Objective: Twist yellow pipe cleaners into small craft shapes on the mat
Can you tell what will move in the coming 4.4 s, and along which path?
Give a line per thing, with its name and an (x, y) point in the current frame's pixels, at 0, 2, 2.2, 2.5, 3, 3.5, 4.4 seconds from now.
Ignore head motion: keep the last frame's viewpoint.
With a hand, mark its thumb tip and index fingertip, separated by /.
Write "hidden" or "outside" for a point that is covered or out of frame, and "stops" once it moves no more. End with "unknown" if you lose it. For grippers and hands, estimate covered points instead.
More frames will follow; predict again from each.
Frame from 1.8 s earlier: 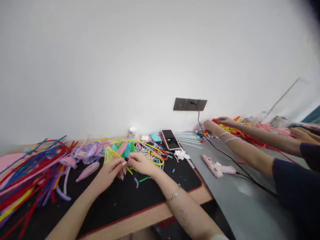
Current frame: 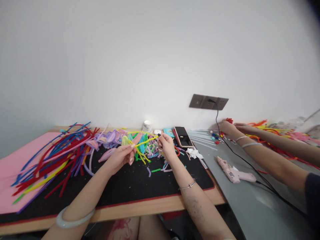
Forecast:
short straight yellow pipe cleaner: (147, 141) (156, 144) (158, 142) (156, 147) (153, 155) (151, 155) (156, 141)
left hand: (134, 146)/(135, 153) (141, 152)/(140, 155) (141, 151)/(140, 155) (143, 149)/(139, 155) (142, 152)/(138, 155) (142, 150)/(139, 156) (144, 151)/(142, 155)
right hand: (159, 135)/(162, 141) (144, 146)/(148, 156) (144, 148)/(149, 155) (144, 147)/(148, 155) (142, 150)/(146, 157) (141, 153)/(143, 158) (144, 147)/(149, 156)

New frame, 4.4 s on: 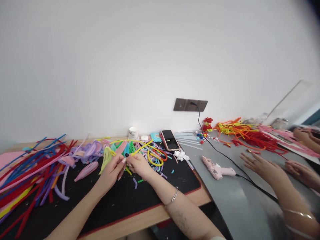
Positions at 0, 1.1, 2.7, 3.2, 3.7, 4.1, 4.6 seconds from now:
short straight yellow pipe cleaner: (140, 149) (139, 154) hidden hidden (109, 175) (113, 179) (113, 179)
folded yellow pipe cleaner: (124, 165) (120, 159) (122, 159) (124, 161) (121, 159) (119, 160) (123, 157)
right hand: (127, 157)/(132, 166) (122, 161)/(130, 170) (131, 157)/(128, 163) (133, 161)/(133, 168) (144, 148)/(143, 154) (132, 165)/(130, 166) (131, 159)/(130, 159)

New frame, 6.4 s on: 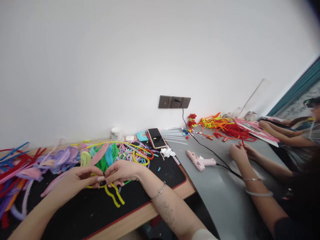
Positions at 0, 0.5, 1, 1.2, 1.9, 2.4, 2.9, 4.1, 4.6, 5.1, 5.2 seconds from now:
folded yellow pipe cleaner: (110, 189) (108, 188) (107, 193) (107, 192) (104, 196) (105, 195) (104, 194) (102, 183) (108, 178) (117, 173) (117, 173)
left hand: (102, 178)/(102, 178) (99, 173)/(97, 172) (101, 173)/(96, 179) (101, 173)/(93, 182) (104, 176)/(93, 186) (100, 177)/(97, 185) (105, 177)/(93, 188) (105, 168)/(106, 160) unknown
right hand: (104, 185)/(105, 183) (105, 182)/(104, 183) (104, 181)/(104, 182) (103, 181)/(106, 181) (102, 186)/(104, 186) (103, 181)/(101, 185) (100, 185)/(101, 187) (104, 168)/(106, 169) (105, 167)/(104, 167) (108, 160)/(107, 167) (107, 161)/(107, 167)

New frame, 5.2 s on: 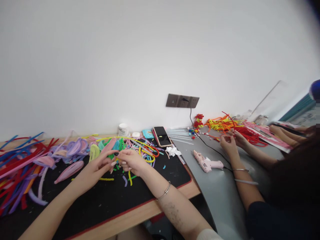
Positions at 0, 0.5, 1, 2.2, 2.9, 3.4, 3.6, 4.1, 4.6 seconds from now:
folded yellow pipe cleaner: (125, 168) (125, 168) (125, 167) (110, 169) (109, 175) (112, 176) (109, 181) (107, 179) (115, 170)
left hand: (115, 163)/(118, 151) (115, 163)/(119, 153) (115, 165)/(118, 154) (110, 162)/(115, 159) (112, 168)/(110, 173) (111, 164)/(111, 167) (109, 163)/(108, 166) (108, 162)/(106, 168) (111, 158)/(112, 160)
right hand: (116, 155)/(116, 161) (116, 157)/(119, 161) (117, 157)/(121, 161) (116, 159)/(120, 163) (117, 161)/(116, 167) (112, 166)/(113, 168) (109, 170)/(110, 165) (105, 171)/(110, 170) (114, 162)/(115, 165)

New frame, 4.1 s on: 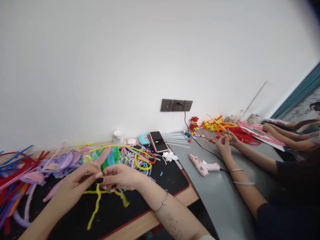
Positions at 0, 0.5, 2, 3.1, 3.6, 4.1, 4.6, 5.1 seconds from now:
folded yellow pipe cleaner: (100, 192) (109, 182) hidden (95, 189) (96, 187) (101, 172) (103, 188) (103, 191)
left hand: (101, 174)/(99, 180) (104, 170)/(106, 171) (113, 155)/(112, 162) (100, 172)/(96, 182) unknown
right hand: (97, 184)/(103, 182) (107, 173)/(109, 176) unknown

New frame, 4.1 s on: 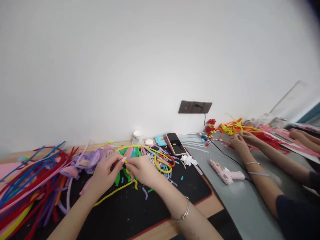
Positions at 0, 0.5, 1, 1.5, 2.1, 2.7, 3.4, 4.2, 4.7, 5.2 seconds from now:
folded yellow pipe cleaner: (131, 174) (134, 190) (135, 193) (136, 186) (134, 192) (127, 198) (138, 193) (135, 191) (131, 193) (127, 195)
left hand: (125, 161)/(125, 165) (130, 167)/(128, 174) (130, 169)/(128, 176) (129, 167)/(125, 176) (129, 171)/(124, 182) (128, 173)/(123, 182) (129, 172)/(123, 183) (131, 173)/(124, 183) (127, 168)/(118, 177) (129, 171)/(125, 180)
right hand: (127, 165)/(127, 174) (131, 174)/(125, 185) (128, 179)/(131, 182) (132, 175)/(135, 180) (130, 179)/(131, 179) (131, 183)/(127, 182) (129, 184)/(130, 181) (128, 185)/(131, 184) (130, 175)/(130, 181) (126, 180)/(126, 186)

